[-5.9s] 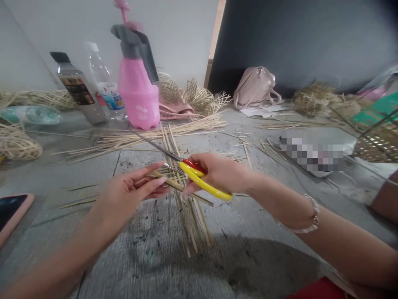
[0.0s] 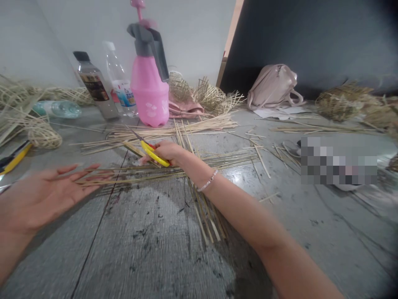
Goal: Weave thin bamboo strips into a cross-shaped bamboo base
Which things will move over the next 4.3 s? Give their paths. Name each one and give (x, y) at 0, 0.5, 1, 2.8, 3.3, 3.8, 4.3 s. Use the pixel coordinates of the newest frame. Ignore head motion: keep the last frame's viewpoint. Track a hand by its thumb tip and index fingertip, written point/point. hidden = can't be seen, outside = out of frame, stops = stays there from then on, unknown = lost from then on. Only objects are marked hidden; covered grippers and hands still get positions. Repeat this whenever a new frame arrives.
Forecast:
scissors with yellow and red handles: (142, 142) (142, 142) (125, 142) (131, 150) (132, 148) (158, 130) (162, 128)
short bamboo strip: (136, 151) (135, 151) (122, 155) (128, 160) (128, 158) (153, 137) (155, 136)
left hand: (75, 171)/(97, 164) (101, 172)/(111, 158) (104, 156)/(123, 153) (88, 198)/(89, 186) unknown
right hand: (139, 161)/(140, 158) (139, 162)/(143, 158) (134, 160)/(137, 155) (138, 169)/(145, 163) (136, 165)/(140, 162) (149, 145)/(158, 141) (154, 143)/(163, 140)

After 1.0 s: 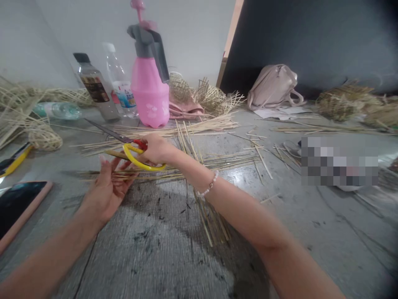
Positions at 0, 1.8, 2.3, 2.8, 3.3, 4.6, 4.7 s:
scissors with yellow and red handles: (126, 144) (132, 151) (133, 149) (159, 131) (162, 129) (157, 132) (156, 133)
short bamboo strip: (123, 156) (129, 161) (129, 159) (153, 139) (156, 137) hidden hidden
left hand: (104, 157)/(124, 155) (89, 200)/(90, 188) unknown
right hand: (135, 162)/(138, 156) (139, 170)/(146, 164) (137, 166)/(140, 163) (149, 146)/(159, 142) (155, 144)/(163, 141) (152, 147)/(159, 142) (152, 147)/(159, 142)

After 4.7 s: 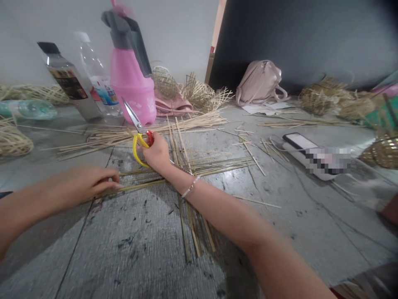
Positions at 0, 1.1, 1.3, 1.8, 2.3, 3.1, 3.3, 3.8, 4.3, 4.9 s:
left hand: (118, 183)/(113, 190) (134, 182)/(122, 191) (133, 182)/(119, 190) (133, 184)/(119, 191) (147, 180)/(131, 187) (144, 178)/(131, 185) (142, 179)/(131, 186) (139, 179)/(126, 185) (136, 180)/(122, 184) (107, 194)/(115, 175)

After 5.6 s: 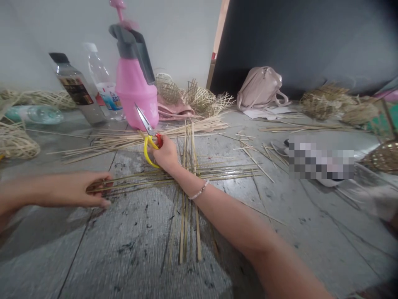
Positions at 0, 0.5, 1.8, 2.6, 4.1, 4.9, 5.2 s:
scissors with yellow and red handles: (152, 134) (154, 135) (153, 135) (119, 153) (118, 161) (133, 144) (128, 139)
cross-shaped woven bamboo base: (190, 174) (194, 174) (195, 173) (198, 173) stops
short bamboo strip: hidden (148, 140) (146, 141) (114, 169) (122, 173) (125, 176) (125, 177)
left hand: (108, 192)/(110, 186) (86, 148)/(108, 156) (101, 171)/(111, 154) (106, 166)/(119, 149) (119, 168)/(129, 155) (109, 169)/(115, 175) (112, 168)/(119, 167)
right hand: (148, 149)/(156, 145) (152, 150)/(157, 143) (152, 150)/(159, 145) (122, 177)/(132, 165) (130, 181)/(133, 172) (143, 161)/(144, 155) (133, 157)/(134, 148)

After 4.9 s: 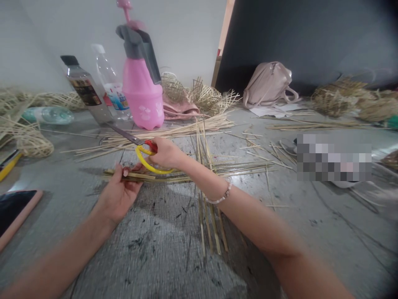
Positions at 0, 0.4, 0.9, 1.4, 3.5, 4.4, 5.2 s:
scissors with yellow and red handles: (139, 144) (135, 138) (83, 200) (153, 129) hidden (183, 218) (179, 213)
short bamboo strip: (132, 174) (132, 176) (133, 176) (135, 177) (140, 180) (139, 183) (138, 184)
left hand: (117, 167)/(123, 174) (120, 167)/(127, 165) unknown
right hand: (149, 160)/(150, 154) (140, 156)/(141, 147) (104, 205)/(96, 195) (130, 154)/(141, 161) unknown

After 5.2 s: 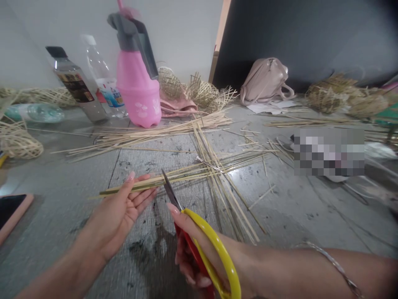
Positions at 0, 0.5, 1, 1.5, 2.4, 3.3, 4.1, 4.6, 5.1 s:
scissors with yellow and red handles: (182, 213) (183, 213) (183, 212) (181, 213) (181, 213) (180, 209) (179, 206) (178, 207) (174, 204)
short bamboo strip: (137, 184) (138, 185) (138, 186) (132, 185) (133, 187) (133, 188) (133, 189) (132, 190) (130, 191)
left hand: (135, 178)/(149, 174) (133, 179)/(149, 176) (135, 178)/(150, 176) (127, 177)/(144, 175) (131, 179)/(145, 179) (132, 182)/(144, 178) (132, 184)/(145, 179) (132, 182)/(145, 180) (128, 184)/(140, 177)
right hand: (171, 203)/(179, 261) (177, 207)/(181, 263) (173, 202)/(182, 257) (170, 204)/(179, 256) (166, 207)/(180, 252) (166, 203)/(183, 247) (166, 202)/(182, 244) (164, 204)/(183, 249) (162, 197)/(179, 239)

